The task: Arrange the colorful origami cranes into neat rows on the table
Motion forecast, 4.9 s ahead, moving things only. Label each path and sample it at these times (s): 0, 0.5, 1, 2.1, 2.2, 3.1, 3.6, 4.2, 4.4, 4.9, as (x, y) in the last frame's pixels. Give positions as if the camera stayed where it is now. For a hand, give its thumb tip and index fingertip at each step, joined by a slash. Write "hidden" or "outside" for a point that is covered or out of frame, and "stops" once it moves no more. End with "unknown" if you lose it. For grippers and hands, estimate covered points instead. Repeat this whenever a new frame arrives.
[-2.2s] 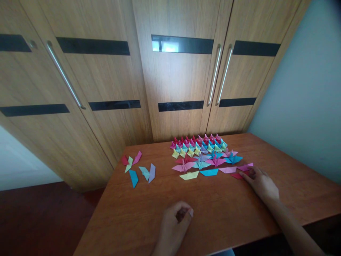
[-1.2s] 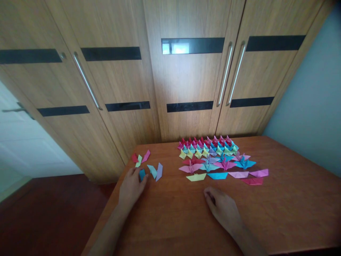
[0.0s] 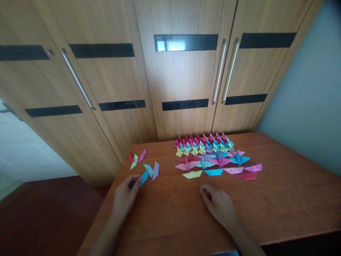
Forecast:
blue origami boat: (143, 178) (191, 197) (219, 186) (226, 178) stops
pale mint-blue origami boat: (149, 169) (149, 169) (149, 169) (149, 169) (149, 169) (149, 171) (149, 173) (180, 186) (195, 192) (205, 187)
left hand: (142, 179)/(142, 179) (188, 198)/(192, 195) (180, 202)/(182, 203) (181, 205)/(185, 210) (181, 205)/(185, 210) (143, 173)/(153, 167) (139, 177)/(146, 175) (175, 186)/(176, 189) (190, 193)/(192, 196) (202, 188)/(204, 189)
right hand: (205, 191)/(202, 194) (194, 199)/(193, 200) (222, 185)/(221, 186) (229, 177)/(235, 171) (230, 177)/(235, 171) (202, 193)/(198, 195) (203, 193)/(198, 195) (198, 192)/(195, 193) (204, 193)/(205, 201) (226, 187)/(225, 192)

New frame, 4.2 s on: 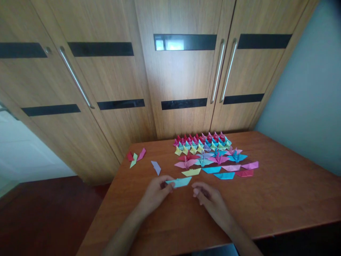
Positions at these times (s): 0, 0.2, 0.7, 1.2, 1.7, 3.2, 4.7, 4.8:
pale mint-blue origami boat: (180, 183) (194, 189) (204, 184) (204, 182) (204, 179) stops
lavender origami boat: (156, 167) (156, 167) (156, 167) (156, 167) (156, 167) (158, 172) (201, 191) (202, 192)
left hand: (174, 183)/(176, 187) (189, 190)/(191, 193) (201, 184)/(203, 186) (200, 186)/(205, 178) (213, 201)/(212, 186) (160, 172)/(161, 166) (194, 192)/(199, 191) (195, 193)/(200, 189)
right hand: (197, 189)/(194, 190) (203, 189)/(204, 197) (224, 184)/(223, 188) (220, 186)/(220, 191) (220, 187)/(219, 192) (204, 188)/(206, 195) (213, 188)/(213, 194) (213, 189)/(212, 194)

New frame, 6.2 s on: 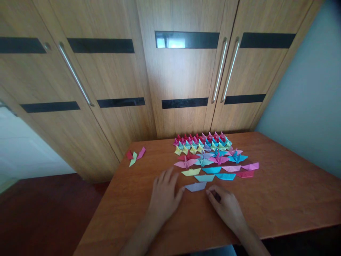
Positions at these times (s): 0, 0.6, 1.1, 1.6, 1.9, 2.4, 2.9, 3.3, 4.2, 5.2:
red origami boat: (129, 156) (130, 157) (142, 163) (147, 160) (189, 192) (202, 196) (217, 185) stops
light green origami boat: (133, 159) (133, 159) (145, 165) (143, 170) (143, 170) (143, 170) (143, 170) (143, 170) (143, 170) (150, 172)
left hand: (181, 187)/(178, 174) (135, 157)/(132, 153) (146, 167)/(145, 160) (145, 160)/(149, 156) (183, 187)/(187, 185) (185, 201)/(186, 205) (176, 205)/(179, 209) (176, 205)/(179, 208) (146, 174)/(147, 171) (150, 174)/(151, 174)
right hand: (209, 192)/(208, 197) (201, 195)/(201, 201) (201, 195)/(201, 201) (202, 192)/(202, 199) (195, 194)/(193, 192) (211, 195)/(210, 200) (225, 184)/(231, 187) (224, 183)/(230, 182) (189, 199)/(192, 205) (190, 199)/(192, 206)

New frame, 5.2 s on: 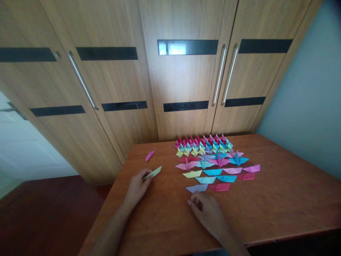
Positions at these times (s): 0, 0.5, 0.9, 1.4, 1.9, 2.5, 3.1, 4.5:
light green origami boat: (153, 174) (193, 199) (197, 201) (200, 206) (245, 187) (241, 185) stops
bright pink origami boat: (150, 156) (150, 156) (150, 156) (150, 156) (150, 156) (150, 156) (150, 156) (162, 164)
left hand: (152, 176)/(154, 175) (190, 202)/(192, 205) (189, 210)/(190, 215) (191, 213)/(192, 220) (190, 213)/(191, 221) (189, 213)/(190, 221) (185, 205)/(188, 208) (157, 168)/(159, 169)
right hand: (191, 201)/(194, 208) (194, 199)/(194, 203) (218, 193)/(215, 194) (205, 202)/(205, 205) (250, 185)/(251, 186) (247, 184)/(250, 185) (220, 189)/(217, 186) (193, 199)/(189, 201)

